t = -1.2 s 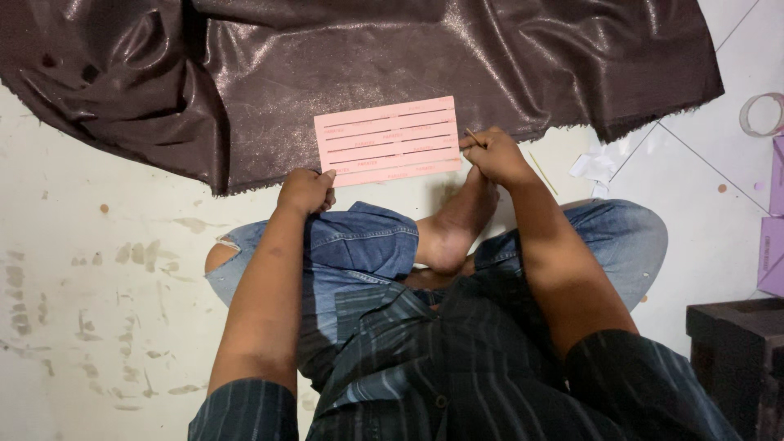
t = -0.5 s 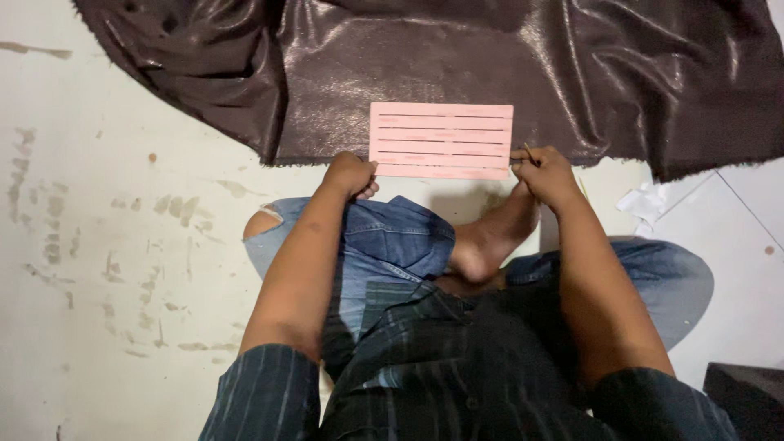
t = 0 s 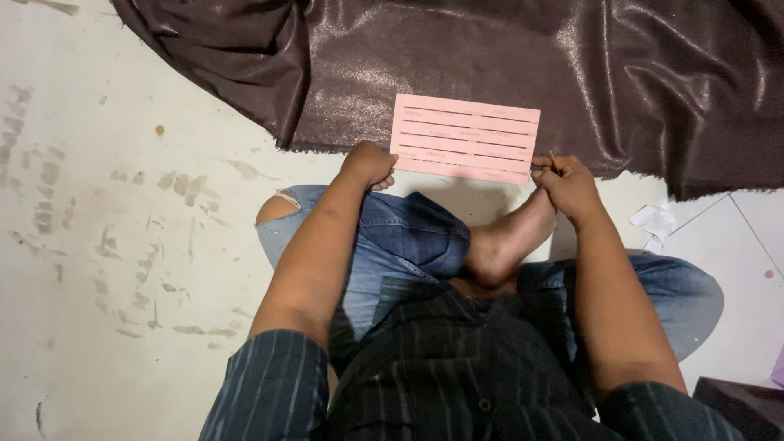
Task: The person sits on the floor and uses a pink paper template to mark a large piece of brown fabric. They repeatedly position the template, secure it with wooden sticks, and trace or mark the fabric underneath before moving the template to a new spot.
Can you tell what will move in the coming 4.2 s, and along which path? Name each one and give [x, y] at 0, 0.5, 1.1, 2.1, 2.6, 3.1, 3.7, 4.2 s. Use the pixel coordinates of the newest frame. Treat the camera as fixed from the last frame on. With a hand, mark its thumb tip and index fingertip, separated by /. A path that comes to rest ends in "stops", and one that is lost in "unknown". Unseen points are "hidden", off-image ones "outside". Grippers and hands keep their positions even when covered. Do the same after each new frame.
left hand: [396, 156]/[391, 172] [396, 158]/[390, 174] [394, 161]/[388, 177] [397, 158]/[376, 162] [395, 158]/[375, 160] [424, 141]/[427, 110] [471, 141]/[495, 93] [472, 138]/[497, 92]
right hand: [535, 176]/[533, 162] [536, 174]/[535, 161] [533, 175]/[532, 161] [533, 173]/[532, 160] [537, 166]/[536, 158] [507, 138]/[505, 116] [477, 127]/[485, 96] [477, 125]/[480, 97]

